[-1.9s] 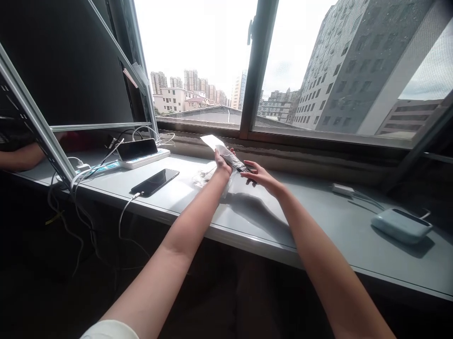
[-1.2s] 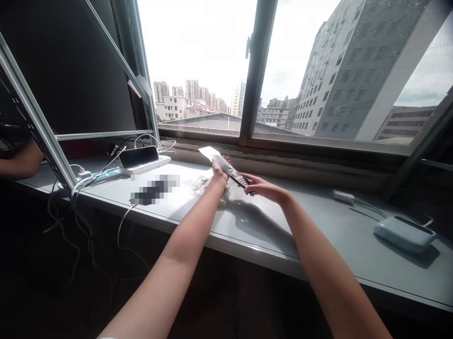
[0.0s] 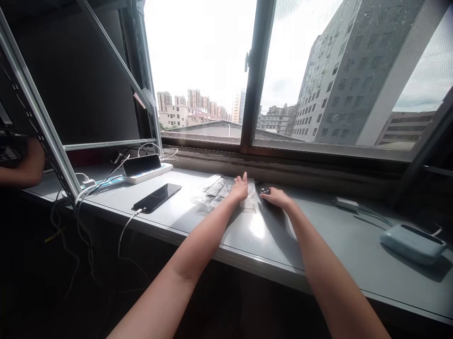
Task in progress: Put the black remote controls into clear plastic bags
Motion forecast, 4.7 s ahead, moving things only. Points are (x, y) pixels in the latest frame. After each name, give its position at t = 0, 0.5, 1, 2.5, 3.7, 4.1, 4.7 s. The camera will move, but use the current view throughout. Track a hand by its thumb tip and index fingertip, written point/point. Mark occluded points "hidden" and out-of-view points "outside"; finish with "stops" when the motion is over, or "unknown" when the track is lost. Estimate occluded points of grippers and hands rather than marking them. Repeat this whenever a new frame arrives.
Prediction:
black remote control: hidden hidden hidden (229, 197) (236, 175) (239, 176) (240, 178)
clear plastic bag: hidden hidden hidden (230, 197) (237, 175) (241, 175) (241, 177)
left hand: (247, 191)/(247, 176) (256, 198)/(257, 191) (255, 195)/(256, 184) (237, 187)/(234, 182) (225, 170)/(229, 168) unknown
right hand: (260, 196)/(264, 195) (258, 194)/(260, 195) (255, 193)/(259, 194) (260, 191)/(264, 187) (251, 177)/(256, 186) (251, 181)/(250, 183) (251, 181)/(253, 186)

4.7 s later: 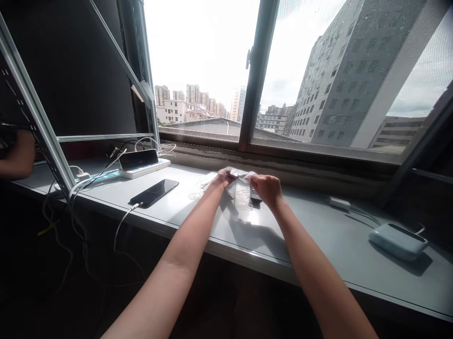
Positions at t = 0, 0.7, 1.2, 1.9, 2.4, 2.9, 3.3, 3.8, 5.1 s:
black remote control: (238, 176) (243, 175) (245, 174) (243, 174) (235, 172) (229, 172) (236, 169) (234, 174) (276, 171)
clear plastic bag: (239, 175) (245, 174) (246, 174) (244, 173) (236, 171) (228, 172) (232, 167) (228, 170) hidden
left hand: (231, 172)/(235, 167) (238, 171)/(241, 167) (239, 173)/(244, 170) (240, 172)/(246, 170) unknown
right hand: (249, 179)/(251, 184) (255, 180)/(253, 182) (258, 178)/(255, 182) (258, 178)/(252, 178) (251, 181)/(244, 181) (250, 180)/(244, 179) (253, 177)/(251, 173) (249, 179)/(241, 177) (287, 164)/(291, 170)

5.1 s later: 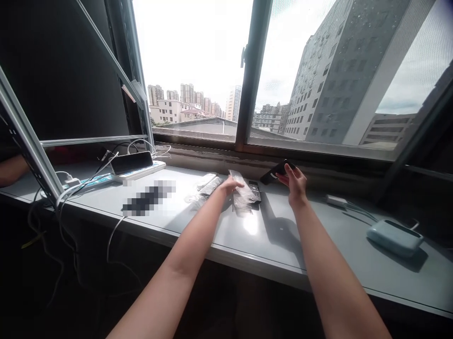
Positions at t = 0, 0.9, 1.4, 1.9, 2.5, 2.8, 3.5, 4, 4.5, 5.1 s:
black remote control: (275, 171) (272, 185) (264, 192) stops
right hand: (285, 164)/(289, 170) (276, 176)/(270, 183) (268, 190)/(269, 188) (265, 191)/(265, 190) (265, 191)/(265, 190) (266, 191)/(265, 190) (266, 191)/(265, 190) (267, 192)/(266, 190) (262, 189)/(268, 188) (262, 190)/(267, 188)

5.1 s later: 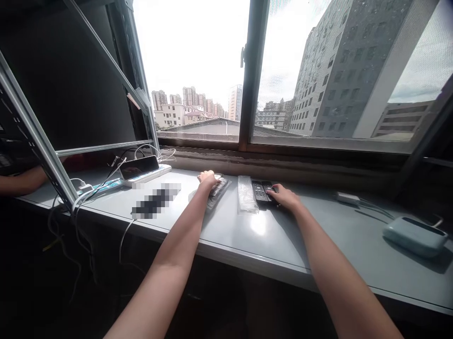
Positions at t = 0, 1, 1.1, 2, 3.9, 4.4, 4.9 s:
black remote control: (217, 188) (226, 180) (227, 180) (235, 177) (240, 175) stops
clear plastic bag: (215, 193) (228, 186) (229, 185) (235, 177) (239, 175) stops
left hand: (223, 182)/(213, 177) (226, 170)/(225, 174) unknown
right hand: (268, 190)/(274, 187) (269, 183)/(272, 176) (263, 180)/(261, 173) (248, 178)/(245, 179) (252, 181)/(243, 179) stops

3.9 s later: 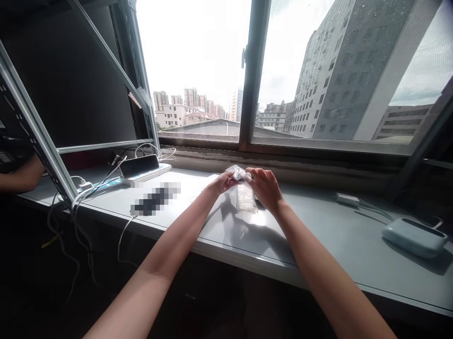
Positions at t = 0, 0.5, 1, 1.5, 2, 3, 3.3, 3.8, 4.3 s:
clear plastic bag: (239, 173) (240, 174) (240, 174) (240, 175) (236, 174) (236, 176) (230, 175) (227, 174) (223, 170)
left hand: (233, 173)/(240, 172) (235, 173)/(241, 173) (235, 174)/(241, 173) (236, 174)/(242, 173) (230, 173)/(236, 171) (228, 172)/(235, 173) (224, 174)/(227, 171) (219, 177)/(220, 171) (217, 165)/(225, 167)
right hand: (251, 180)/(242, 178) (255, 179)/(246, 176) (252, 179)/(245, 178) (253, 181)/(245, 179) (252, 183)/(244, 183) (248, 180)/(242, 177) (246, 183)/(237, 179) (249, 179)/(240, 174) (261, 172)/(255, 165)

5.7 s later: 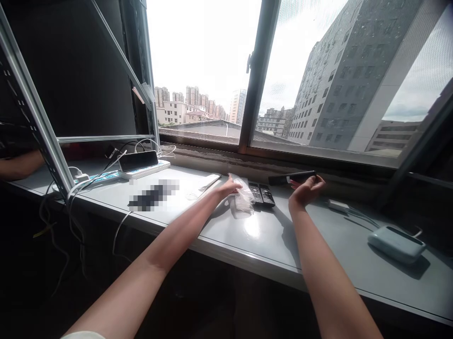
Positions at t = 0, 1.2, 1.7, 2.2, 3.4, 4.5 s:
black remote control: (292, 177) (293, 188) (288, 193) (280, 196) stops
left hand: (242, 186)/(232, 176) (252, 197)/(248, 191) (248, 201)/(248, 189) (250, 197)/(248, 187) (248, 196)/(249, 189) (216, 181)/(209, 174)
right hand: (314, 179)/(312, 175) (317, 181)/(306, 180) (298, 188)/(296, 186) (284, 192)/(282, 193) (279, 197)/(279, 201) (278, 192)/(280, 197)

